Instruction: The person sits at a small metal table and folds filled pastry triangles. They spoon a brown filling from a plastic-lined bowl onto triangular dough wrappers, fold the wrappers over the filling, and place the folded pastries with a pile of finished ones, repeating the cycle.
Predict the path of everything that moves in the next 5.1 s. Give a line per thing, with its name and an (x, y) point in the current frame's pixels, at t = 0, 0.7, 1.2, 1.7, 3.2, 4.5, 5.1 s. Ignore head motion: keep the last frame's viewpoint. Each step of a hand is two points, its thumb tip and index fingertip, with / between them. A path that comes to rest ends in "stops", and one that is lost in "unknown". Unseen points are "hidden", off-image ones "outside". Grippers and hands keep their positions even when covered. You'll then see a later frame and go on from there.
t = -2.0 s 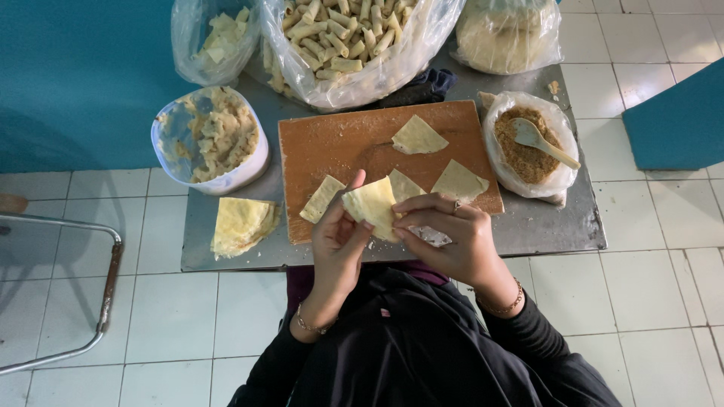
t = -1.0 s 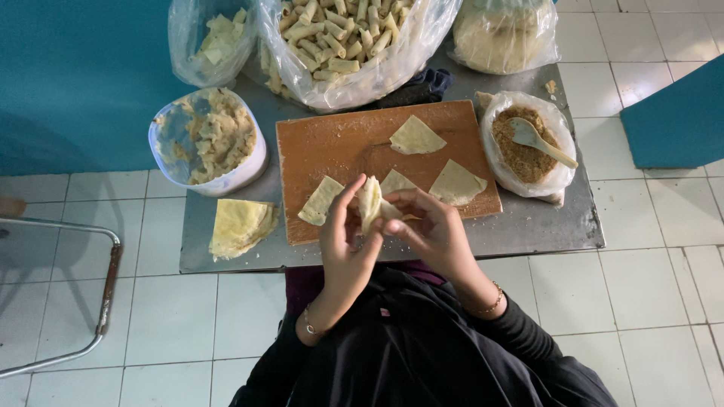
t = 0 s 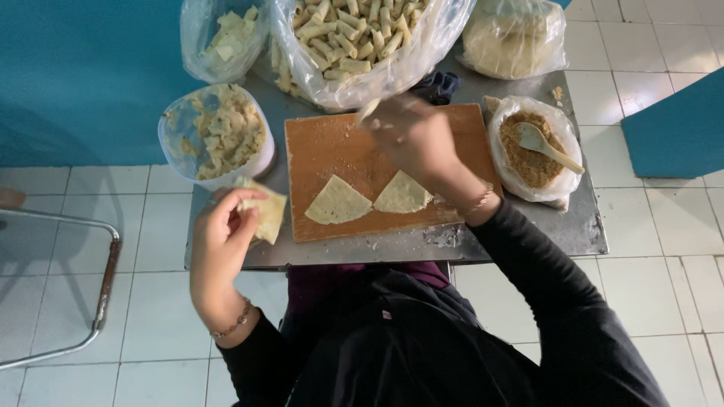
small stack of yellow dough wrappers: (264, 209) (241, 221) stops
single triangular dough wrapper: (368, 111) hidden hidden (362, 156) stops
left hand: (258, 212)/(262, 199) (230, 220)/(231, 211) (202, 204)/(199, 196) (281, 206)/(285, 200) (342, 229)/(341, 210) (380, 235)/(381, 217) (398, 228)/(399, 210)
right hand: (375, 129)/(374, 125) (306, 148)/(299, 134) (234, 150)/(234, 138) (327, 149)/(311, 130) (350, 229)/(336, 193) (430, 186)/(433, 158) (430, 213)/(414, 172)

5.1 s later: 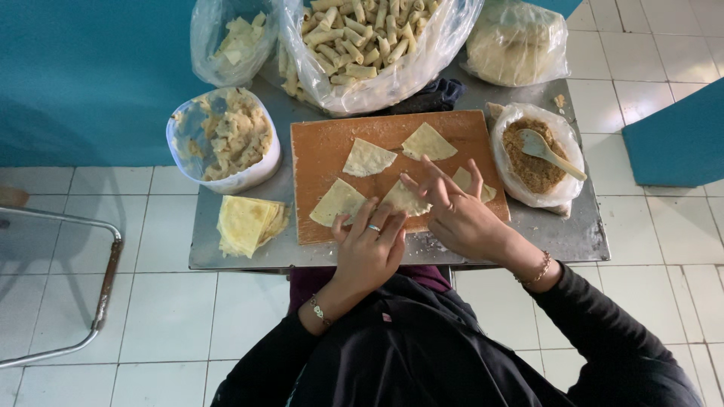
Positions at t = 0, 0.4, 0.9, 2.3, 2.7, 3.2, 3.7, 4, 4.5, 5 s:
left hand: (401, 232)/(401, 214) (401, 232)/(402, 212) (401, 233)/(402, 211) (458, 235)/(460, 208) (457, 234)/(460, 207) (457, 235)/(460, 206) (456, 235)/(461, 207) (455, 236)/(460, 207) (448, 241)/(450, 222) (417, 234)/(415, 210)
right hand: (432, 217)/(417, 176) (423, 219)/(417, 200) (404, 228)/(404, 201) (475, 204)/(475, 178) (490, 199)/(497, 181) (489, 201)/(491, 181) (489, 188)/(494, 165) (490, 197)/(499, 187) (491, 194)/(489, 178) (433, 192)/(428, 159)

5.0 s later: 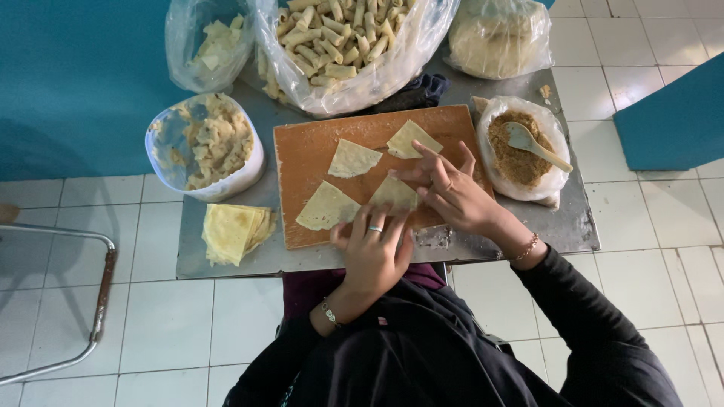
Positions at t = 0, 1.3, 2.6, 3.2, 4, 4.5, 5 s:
left hand: (407, 232)/(404, 208) (409, 229)/(405, 210) (395, 222)/(392, 208) (362, 189)/(352, 173) stops
right hand: (421, 189)/(414, 156) (421, 159)/(410, 124) (426, 153)/(430, 131) (375, 165)/(362, 133) (368, 182)/(369, 162) (367, 175)/(353, 153) (371, 174)/(363, 146)

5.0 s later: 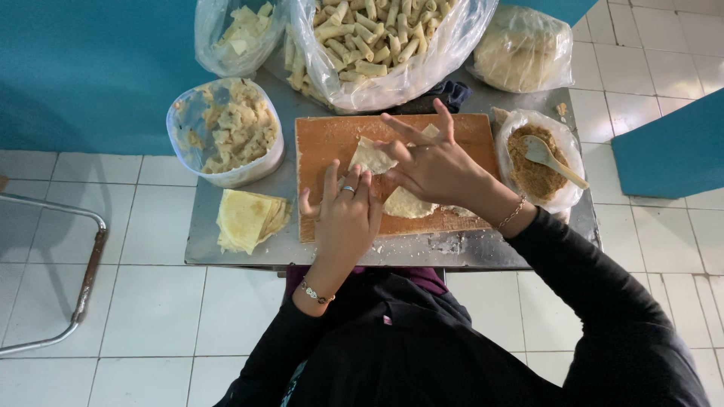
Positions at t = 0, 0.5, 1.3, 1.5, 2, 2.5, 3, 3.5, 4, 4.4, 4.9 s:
cream plastic spoon: (553, 162) (553, 162) (553, 162) (553, 162) (553, 162) (553, 162) (553, 162) (544, 163) (548, 160) (540, 153) (568, 165)
left hand: (372, 193)/(365, 174) (372, 193)/(365, 174) (372, 192)/(365, 175) (371, 192)/(364, 174) (357, 198)/(359, 181) (328, 213)/(332, 204) (324, 210)/(327, 201) (323, 212)/(327, 207) stops
right hand: (386, 175)/(380, 146) (381, 179)/(366, 148) (391, 179)/(378, 149) (397, 164)/(388, 142) (380, 185)/(361, 155) (384, 194)/(382, 170) (433, 184)/(432, 173) (547, 183)/(565, 195) (555, 179)/(574, 195) (544, 165)/(555, 172) (580, 200)/(583, 204)

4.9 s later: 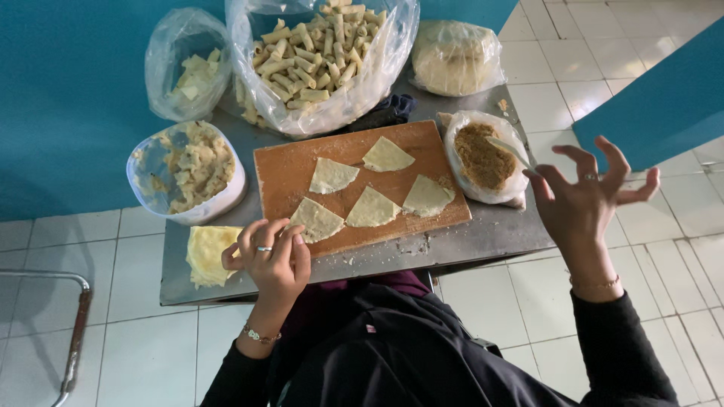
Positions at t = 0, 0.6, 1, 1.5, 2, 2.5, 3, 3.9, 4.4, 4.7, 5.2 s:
cream plastic spoon: (516, 155) (468, 189) (461, 203) (459, 201) (502, 198) (496, 193) (488, 202) (457, 198) (459, 201) (457, 199) (451, 198)
left hand: (297, 235)/(301, 231) (296, 237)/(301, 233) (297, 236)/(301, 233) (297, 236)/(301, 234) (441, 215)/(432, 207) (433, 211)/(434, 207) (422, 199)/(432, 183) (407, 210)/(418, 188) stops
right hand: (535, 185)/(538, 189) (482, 212)/(492, 214) (483, 235)/(492, 233) (480, 231)/(488, 229) (516, 222)/(522, 232) (508, 222)/(511, 212) (497, 228)/(502, 216) (470, 216)/(476, 206) stops

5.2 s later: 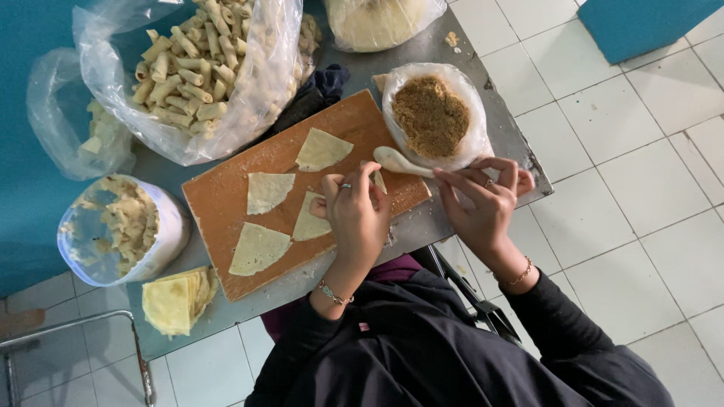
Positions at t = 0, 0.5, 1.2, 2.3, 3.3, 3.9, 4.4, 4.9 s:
cream plastic spoon: (409, 166) (422, 156) (436, 178) (475, 110) (425, 148) (415, 160) (408, 144) (413, 153)
left hand: (374, 189)/(377, 165) (376, 189)/(378, 164) (380, 192)/(381, 164) (360, 202)/(354, 185) (362, 199)/(363, 181) (366, 196)/(365, 187) (367, 186)/(366, 174) (354, 187)/(357, 176)
right hand: (439, 178)/(444, 168) (443, 172)/(446, 166) (462, 193)/(465, 194) (512, 128)/(506, 130) (461, 144)/(456, 134) (447, 154)/(442, 146) (439, 141)/(436, 132) (444, 151)/(437, 143)

